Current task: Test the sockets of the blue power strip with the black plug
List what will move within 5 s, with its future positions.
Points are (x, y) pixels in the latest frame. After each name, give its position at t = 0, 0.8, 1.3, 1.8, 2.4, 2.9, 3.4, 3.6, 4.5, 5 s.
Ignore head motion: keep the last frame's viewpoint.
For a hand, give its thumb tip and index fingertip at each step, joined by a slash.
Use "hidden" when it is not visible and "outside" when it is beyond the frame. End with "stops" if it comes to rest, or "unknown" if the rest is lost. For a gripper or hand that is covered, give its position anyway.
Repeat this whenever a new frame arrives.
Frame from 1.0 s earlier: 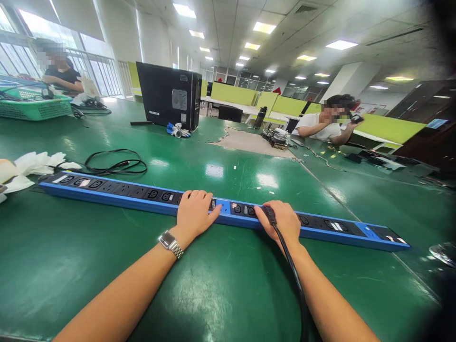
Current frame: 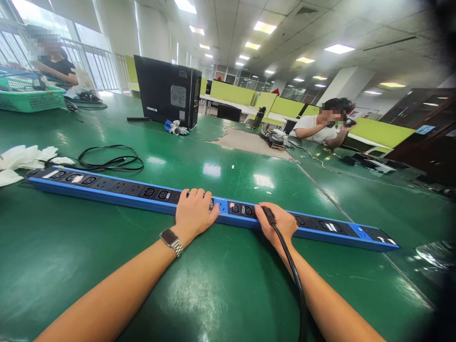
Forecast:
black plug with thick cable: (269, 216) (268, 214) (267, 214) (265, 214) (263, 213) (265, 212) (270, 208) (294, 194) (237, 217) (221, 201)
left hand: (217, 203)/(211, 198) (217, 202)/(211, 199) (217, 202)/(211, 199) (217, 203)/(210, 200) (217, 202)/(210, 199) (216, 202)/(211, 197) (216, 202)/(212, 198) (216, 202)/(212, 197) (229, 216)/(236, 207) (213, 202)/(220, 192)
right hand: (258, 206)/(259, 205) (255, 207)/(258, 209) (254, 215)/(256, 208) (258, 205)/(260, 211) (257, 209)/(255, 205) (259, 211)/(255, 204) (276, 197)/(272, 198) (295, 188)/(287, 187) (251, 221)/(237, 207) (251, 214)/(238, 218)

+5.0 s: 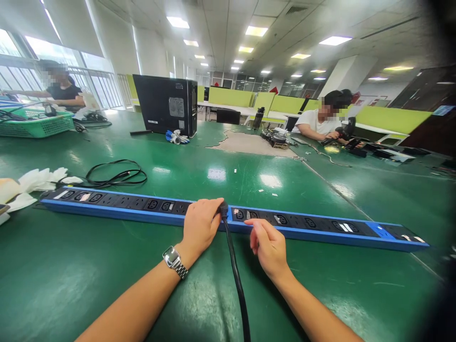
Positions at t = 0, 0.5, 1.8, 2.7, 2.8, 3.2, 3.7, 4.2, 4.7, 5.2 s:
black plug with thick cable: (224, 210) (226, 213) (225, 219) (228, 216) stops
left hand: (216, 212)/(222, 200) (220, 217)/(228, 207) (220, 221)/(229, 207) (223, 217)/(229, 206) stops
right hand: (255, 222)/(242, 226) (251, 223)/(241, 230) (227, 225)/(226, 215) (234, 223)/(230, 211) (235, 221)/(233, 210) (233, 220)/(232, 208) (231, 220)/(231, 208) (231, 221)/(232, 207) (232, 219)/(236, 202) (232, 219)/(235, 204)

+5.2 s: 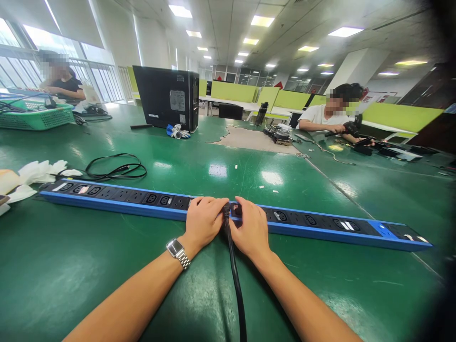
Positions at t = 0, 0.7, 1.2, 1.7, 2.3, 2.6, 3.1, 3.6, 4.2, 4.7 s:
black plug with thick cable: (227, 211) (226, 210) (226, 210) (215, 193) (173, 195) (177, 199) (177, 201) (176, 203) (170, 193) (174, 198)
left hand: (222, 210)/(229, 202) (222, 210)/(229, 202) (222, 209)/(229, 201) (217, 197)/(219, 186) (177, 198)/(178, 189) (181, 203)/(183, 194) (183, 205)/(183, 194) (182, 205)/(183, 195) (178, 196)/(174, 184) (179, 202)/(178, 192)

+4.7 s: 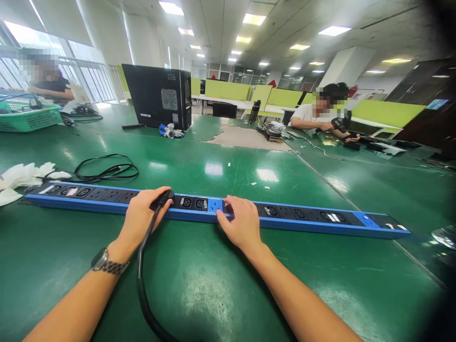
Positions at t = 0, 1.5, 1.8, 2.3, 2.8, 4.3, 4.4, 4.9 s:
black plug with thick cable: (165, 198) (170, 200) (169, 200) (169, 201) (169, 202) (209, 202) (212, 202) (217, 207)
left hand: (170, 201)/(169, 191) (191, 193)/(183, 201) (195, 185)/(188, 196) (172, 209)/(173, 194) (174, 204)/(174, 194) (214, 204)/(212, 195) (217, 205)/(215, 196) (216, 210)/(220, 200)
right hand: (219, 211)/(222, 202) (220, 211)/(222, 203) (220, 211)/(223, 203) (220, 211)/(222, 203) (220, 211)/(222, 203) (229, 207)/(226, 199) stops

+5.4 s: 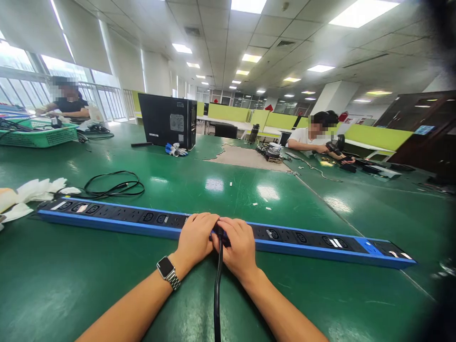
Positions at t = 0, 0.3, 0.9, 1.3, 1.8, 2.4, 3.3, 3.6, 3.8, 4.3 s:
black plug with thick cable: (220, 232) (220, 234) (220, 227) (225, 226) (269, 230) stops
left hand: (209, 232)/(220, 219) (211, 230)/(220, 219) (212, 230)/(214, 219) (219, 235)/(215, 219) (224, 239)/(214, 219) stops
right hand: (217, 234)/(216, 224) (218, 231)/(216, 225) (216, 226)/(220, 220) (222, 220)/(226, 216) (268, 227)/(268, 224) (260, 231)/(258, 223) (255, 228)/(257, 223) (254, 229)/(260, 220) (254, 229)/(263, 222) (255, 230)/(260, 228)

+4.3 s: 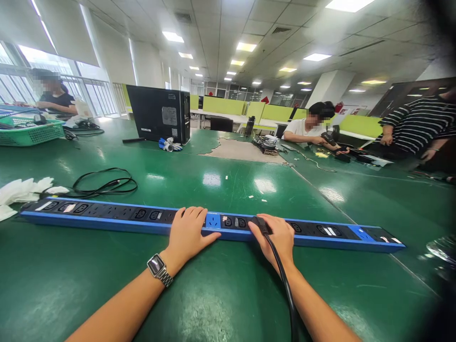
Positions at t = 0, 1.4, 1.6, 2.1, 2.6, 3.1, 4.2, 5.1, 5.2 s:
black plug with thick cable: (261, 225) (239, 229) (227, 230) (216, 222) (214, 220) (213, 220) (130, 191) (166, 215) (166, 215)
left hand: (218, 232)/(210, 213) (232, 245)/(230, 220) (225, 236)/(230, 223) (209, 224)/(218, 214) (210, 225)/(215, 213) (216, 223)/(214, 213) (141, 190)/(143, 186) (173, 217)/(170, 210) (174, 217)/(170, 209)
right hand: (250, 222)/(255, 221) (234, 232)/(236, 221) (232, 238)/(228, 223) (247, 226)/(244, 221) (252, 219)/(250, 214) stops

